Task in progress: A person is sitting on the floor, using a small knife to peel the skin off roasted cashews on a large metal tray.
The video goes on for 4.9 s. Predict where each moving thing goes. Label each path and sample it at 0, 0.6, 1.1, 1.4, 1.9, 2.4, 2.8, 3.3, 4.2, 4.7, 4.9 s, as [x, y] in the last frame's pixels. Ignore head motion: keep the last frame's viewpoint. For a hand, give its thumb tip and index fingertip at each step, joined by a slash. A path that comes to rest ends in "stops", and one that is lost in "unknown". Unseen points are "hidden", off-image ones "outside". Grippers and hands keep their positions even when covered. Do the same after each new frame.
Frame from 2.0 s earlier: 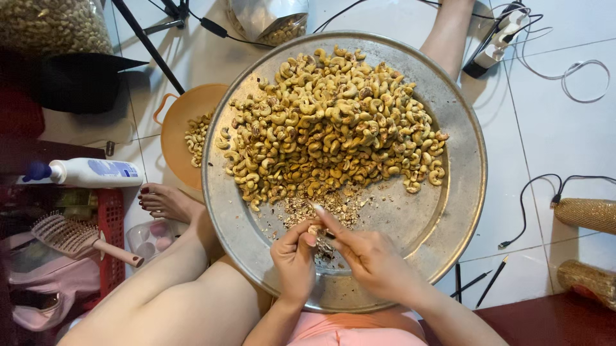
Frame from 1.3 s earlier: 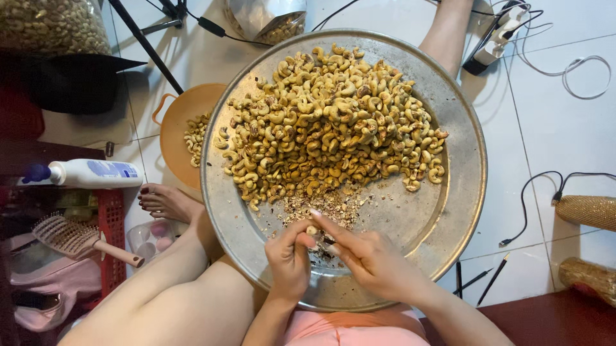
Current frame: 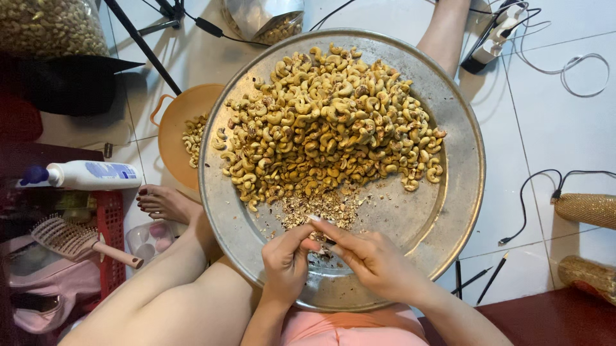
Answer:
small knife: [327, 241] [326, 243] [328, 239] [345, 230] [329, 247] [329, 247] [332, 247] [336, 245] [332, 244] [335, 241] [341, 239]
left hand: [310, 237]/[317, 228] [306, 238]/[316, 229] [313, 240]/[318, 232] [318, 236]/[307, 217] [319, 236]/[313, 226] [316, 237]/[313, 232] [313, 234]/[314, 229] [323, 238]/[317, 232] [320, 237]/[317, 228] [322, 238]/[319, 228] [324, 241]/[322, 229]
right hand: [334, 251]/[315, 222] [330, 254]/[316, 212] [344, 246]/[320, 218] [347, 240]/[333, 208] [334, 255]/[321, 212] [339, 258]/[317, 228] [338, 258]/[316, 227] [343, 257]/[323, 233] [337, 253]/[322, 235] [339, 250]/[325, 234] [345, 248]/[324, 232]

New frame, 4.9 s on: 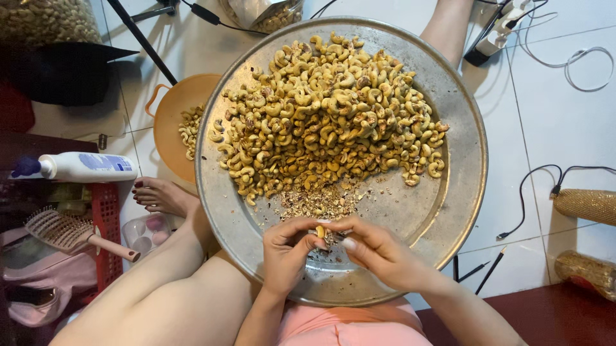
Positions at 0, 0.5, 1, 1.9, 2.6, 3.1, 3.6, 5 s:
small knife: [341, 235] [334, 241] [337, 239] [338, 232] [337, 232] [338, 232] [361, 220] [360, 227]
left hand: [323, 236]/[321, 224] [320, 235]/[314, 222] [322, 236]/[318, 221] [317, 230]/[320, 214] [320, 232]/[326, 220] [318, 235]/[328, 224] [263, 209]/[286, 208] [290, 202]/[293, 191]
right hand: [345, 244]/[323, 228] [339, 253]/[321, 225] [342, 251]/[325, 226] [344, 242]/[334, 203] [344, 242]/[334, 203] [341, 240]/[332, 196] [362, 228]/[365, 181] [363, 234]/[357, 192]

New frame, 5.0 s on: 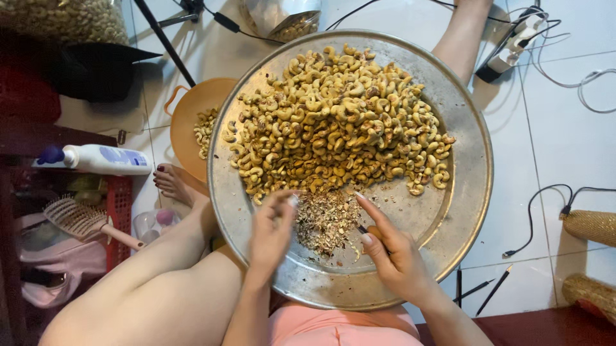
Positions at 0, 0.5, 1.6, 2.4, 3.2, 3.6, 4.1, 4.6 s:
small knife: [362, 230] [360, 233] [335, 219] [333, 222] [336, 221] [338, 218] [331, 222] [328, 220]
left hand: [296, 203]/[300, 192] [299, 188]/[301, 188] [308, 205]/[325, 206] [310, 202]/[321, 218] [310, 205]/[315, 227] [318, 207]/[320, 223] [311, 204]/[319, 215] [312, 210]/[318, 225]
right hand: [364, 236]/[361, 196] [361, 240]/[355, 201] [339, 232]/[339, 194] [337, 233]/[322, 204] [340, 232]/[324, 208] [343, 231]/[326, 205] [336, 234]/[325, 202] [340, 229]/[324, 202]

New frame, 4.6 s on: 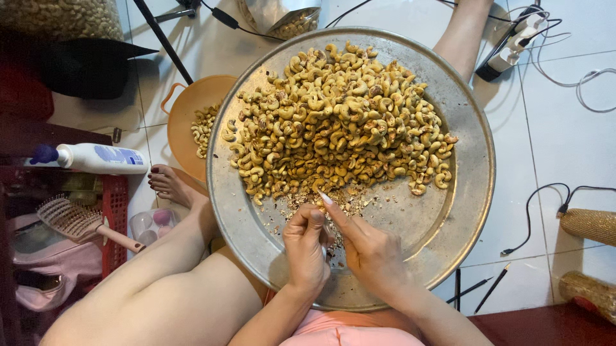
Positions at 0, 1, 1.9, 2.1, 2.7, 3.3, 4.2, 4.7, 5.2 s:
small knife: [332, 222] [353, 226] [363, 225] [366, 227] [353, 234] [341, 238] [338, 243] [335, 231] [337, 233]
roasted cashew: hidden hidden hidden [325, 191] [317, 214] [325, 230] [321, 229] [319, 230] [319, 223]
left hand: [316, 212]/[322, 227] [306, 198]/[306, 199] [301, 196]/[311, 176] [323, 197]/[320, 190] [319, 223]/[319, 204] [327, 234]/[331, 221] [321, 232]/[328, 222] [322, 230]/[332, 226] [322, 226]/[330, 220]
right hand: [345, 231]/[328, 204] [349, 238]/[347, 198] [363, 233]/[358, 194] [366, 235]/[361, 196] [355, 241]/[345, 196] [344, 245]/[335, 198] [339, 250]/[331, 196] [345, 238]/[342, 191] [339, 240]/[335, 186]

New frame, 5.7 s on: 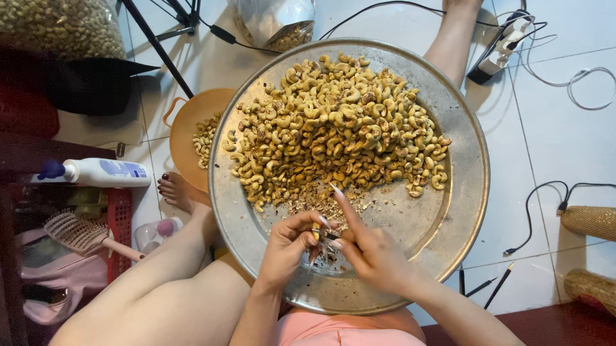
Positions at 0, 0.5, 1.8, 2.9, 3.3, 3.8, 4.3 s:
roasted cashew: [316, 231] [315, 231] [317, 217] [320, 218] [323, 221] stops
left hand: [317, 234]/[325, 224] [313, 237]/[325, 224] [309, 224]/[314, 211] [313, 225]/[319, 213] [316, 227]/[327, 212] [314, 224]/[328, 215] [324, 225]/[326, 211]
right hand: [336, 244]/[339, 194] [336, 242]/[341, 192] [331, 235]/[334, 185] [338, 238]/[323, 204] [340, 238]/[324, 206] [343, 235]/[326, 207] [344, 234]/[325, 206]

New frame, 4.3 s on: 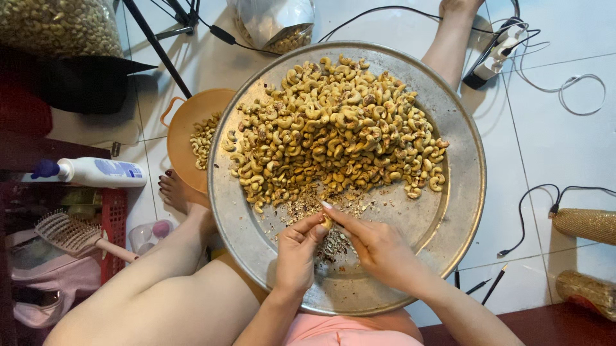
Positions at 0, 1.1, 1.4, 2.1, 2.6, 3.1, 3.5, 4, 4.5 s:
small knife: [338, 226] [334, 237] [333, 231] [336, 235] [337, 235] [340, 237] [362, 217] [381, 217] [369, 220]
left hand: [325, 227]/[326, 212] [326, 234]/[329, 225] [329, 235]/[331, 232] [327, 234]/[329, 243] [333, 237]/[336, 234] [333, 238]/[332, 243] [312, 212]/[311, 201] [345, 190]/[342, 191] [319, 222]/[317, 199]
right hand: [345, 235]/[326, 207] [338, 245]/[321, 211] [353, 238]/[325, 215] [343, 244]/[323, 213] [345, 245]/[325, 214] [352, 247]/[330, 217] [369, 230]/[358, 196] [384, 228]/[372, 200] [370, 230]/[358, 202]

